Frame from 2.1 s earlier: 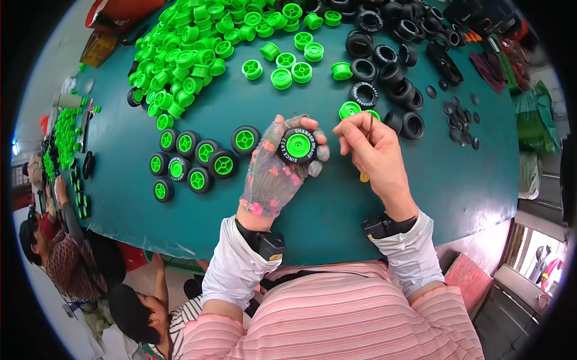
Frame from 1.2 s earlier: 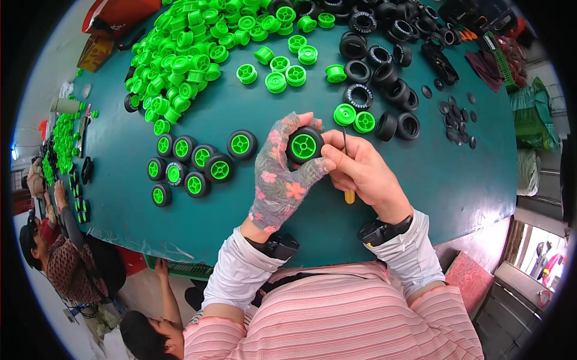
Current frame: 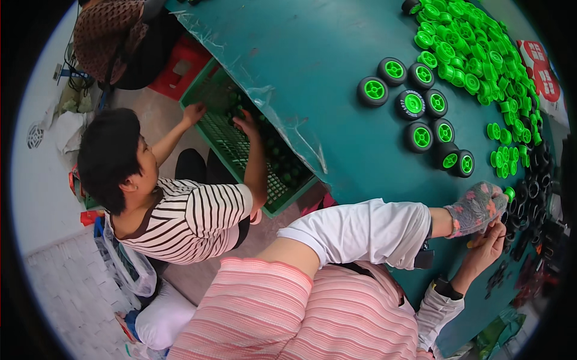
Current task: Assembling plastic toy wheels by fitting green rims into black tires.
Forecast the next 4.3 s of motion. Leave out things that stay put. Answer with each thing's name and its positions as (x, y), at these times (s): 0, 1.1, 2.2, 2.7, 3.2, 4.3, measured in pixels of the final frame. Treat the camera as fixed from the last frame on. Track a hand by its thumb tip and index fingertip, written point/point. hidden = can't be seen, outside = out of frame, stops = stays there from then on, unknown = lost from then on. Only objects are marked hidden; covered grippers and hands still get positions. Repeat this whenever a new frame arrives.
black toy wheel with green rim: hidden hidden hidden (368, 91) (289, 64) (289, 64)
left hand: (505, 206)/(494, 213) (500, 209)/(497, 208) (526, 221)/(530, 203) (364, 100)/(362, 76) (455, 192)/(478, 145) (406, 98)/(419, 72)
right hand: (499, 226)/(492, 217) (498, 219)/(490, 214) (490, 222)/(494, 216) (493, 216)/(487, 211) (488, 213)/(481, 211) (484, 212)/(479, 210)

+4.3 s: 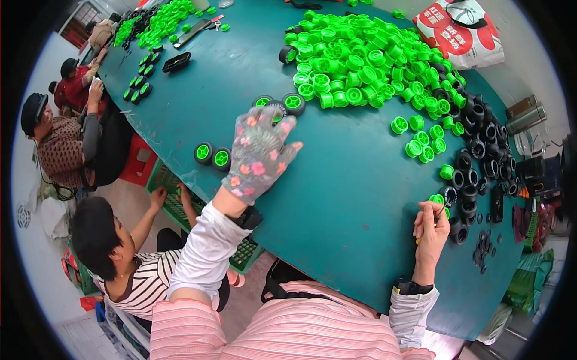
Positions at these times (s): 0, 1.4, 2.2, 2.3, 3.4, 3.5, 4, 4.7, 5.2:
yellow-handled screwdriver: (429, 225) (429, 217) (431, 223) (430, 223) hidden hidden (264, 142) (277, 156) (370, 152)
black toy wheel with green rim: (254, 150) (254, 150) (254, 150) (254, 150) (254, 150) (254, 150) (265, 143) (286, 157) (254, 160)
left hand: (295, 145)/(294, 119) (396, 109)/(383, 92) (424, 161)/(403, 131) (423, 160)/(402, 130) (422, 151)/(418, 158) (424, 152)/(420, 158) (402, 137)/(396, 142) (385, 154)/(377, 156) (340, 148)/(331, 151)
right hand: (428, 205)/(422, 206) (413, 207)/(409, 208) (431, 206)/(426, 205) (432, 206)/(426, 205) (396, 143)/(396, 135) (318, 148)/(326, 128) (268, 134)/(261, 143) (297, 127)/(267, 162) (254, 178)/(265, 142)

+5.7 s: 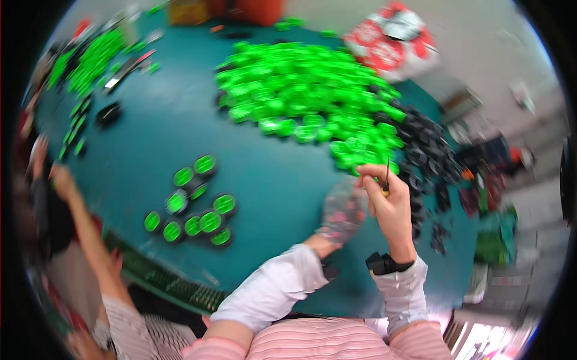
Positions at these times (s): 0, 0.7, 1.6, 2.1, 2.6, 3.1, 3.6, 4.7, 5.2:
yellow-handled screwdriver: (386, 183) (450, 162) (414, 173) (412, 187) (422, 176) (428, 221) (406, 189) (380, 231) (388, 236)
green plastic rim: (397, 233) (397, 233) (397, 233) (397, 233) (397, 233) (397, 233) hidden (375, 225) (380, 228)
left hand: (364, 197)/(366, 189) (365, 197)/(368, 193) (383, 230)/(389, 192) (381, 223)/(385, 183) (390, 259)/(407, 240) (381, 212)/(387, 188) (366, 198)/(371, 171) (359, 200)/(375, 174) (379, 203)/(367, 168)
right hand: (366, 180)/(361, 174) (444, 160)/(444, 152) (403, 160)/(398, 158) (432, 168)/(426, 164) (419, 175)/(421, 171) (433, 218)/(429, 212) (403, 189)/(399, 182) (359, 231)/(374, 216) (365, 235)/(380, 218)

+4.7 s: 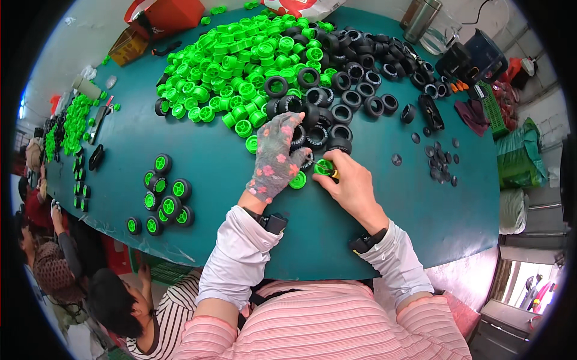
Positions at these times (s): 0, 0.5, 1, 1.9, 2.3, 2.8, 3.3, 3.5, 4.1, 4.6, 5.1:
yellow-handled screwdriver: (334, 173) (348, 175) (346, 171) (359, 183) (360, 175) (360, 163) (356, 159) (354, 157) (337, 171) (346, 162) (356, 170)
green plastic rim: (324, 167) (333, 168) (344, 155) (380, 138) (344, 137) (352, 150) (335, 159) (336, 157) (348, 147) (362, 131) hidden
black rubber tire: (296, 136) (284, 136) hidden hidden (317, 163) (312, 159) (314, 159) (311, 156) (334, 150) hidden hidden
left hand: (304, 146)/(302, 113) (301, 141)/(280, 110) (337, 176)/(321, 159) (354, 140)/(353, 143) (308, 156)/(320, 142) (308, 165)/(317, 137) (315, 168)/(315, 141) (329, 176)/(311, 139) (348, 154)/(337, 142) (360, 144)/(344, 130) (349, 130)/(345, 121)
right hand: (318, 178)/(329, 158) (327, 181)/(338, 158) (341, 167)/(341, 152) (377, 144)/(372, 140) (340, 144)/(339, 129) (352, 155)/(348, 136) (336, 169)/(337, 148) (336, 167)/(334, 147) (346, 158)/(344, 141) (357, 148)/(354, 128) (376, 129)/(366, 125)

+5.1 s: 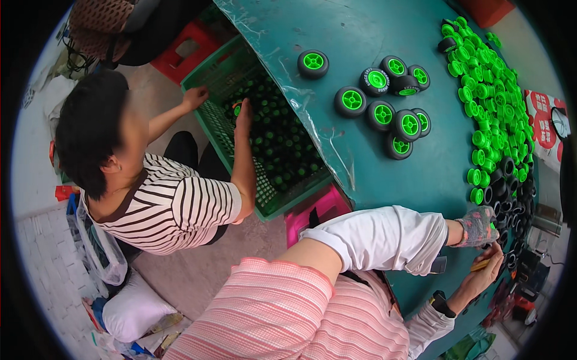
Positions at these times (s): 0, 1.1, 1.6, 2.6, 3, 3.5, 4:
yellow-handled screwdriver: (482, 263) (485, 262) (475, 258) (473, 251) (478, 250) (477, 249) (477, 255)
left hand: (495, 236)/(492, 224) (473, 241)/(486, 222) (469, 242)/(472, 231) (465, 244)/(469, 230) (471, 240)/(474, 224) (473, 239)/(476, 223) (468, 243)/(477, 228)
right hand: (498, 251)/(496, 241) (486, 242)/(490, 235) (473, 244)/(477, 241) (472, 241)/(474, 237) (476, 242)/(475, 238) (475, 240)/(475, 239) (475, 243)/(481, 240)

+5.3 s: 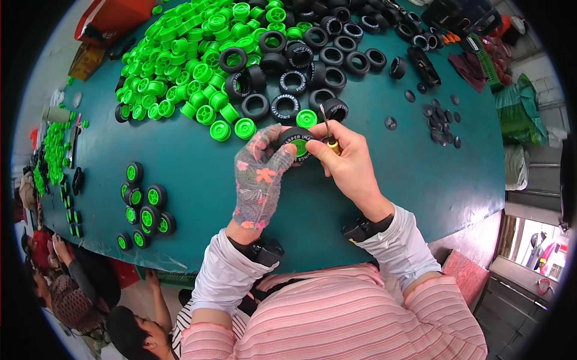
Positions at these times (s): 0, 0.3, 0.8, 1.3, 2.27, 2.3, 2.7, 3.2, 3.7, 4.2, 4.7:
yellow-handled screwdriver: (330, 138) (332, 137) (335, 137) (347, 127) (337, 144) (336, 145) (340, 139) (342, 138) (344, 137) (349, 137) (324, 129)
green plastic rim: (298, 148) (304, 150) (302, 146) (294, 143) (306, 150) (306, 152) (307, 147) (309, 149) (312, 150) (301, 129) (291, 137)
black rubber tire: (297, 145) (302, 145) (301, 143) (294, 143) (305, 147) (305, 149) (307, 145) (308, 149) (311, 150) (300, 132) (289, 137)
black rubber tire: (334, 111) (334, 111) (334, 111) (348, 108) (369, 111) stops
left hand: (293, 144)/(289, 126) (301, 145)/(295, 129) (299, 146)/(292, 127) (291, 139)/(288, 127) (297, 144)/(294, 131) (298, 146)/(295, 133) (297, 140)/(297, 131) (295, 139)/(304, 138) (292, 139)/(305, 136) (303, 146)/(298, 117) (293, 139)/(293, 114)
right hand: (307, 145)/(313, 140) (307, 139)/(312, 138) (309, 141)/(314, 139) (327, 121)/(322, 122) (313, 144)/(318, 135) (312, 145)/(317, 136) (315, 138)/(314, 132) (316, 136)/(313, 132) (320, 137)/(316, 132) (317, 142)/(319, 122) (323, 133)/(322, 128)

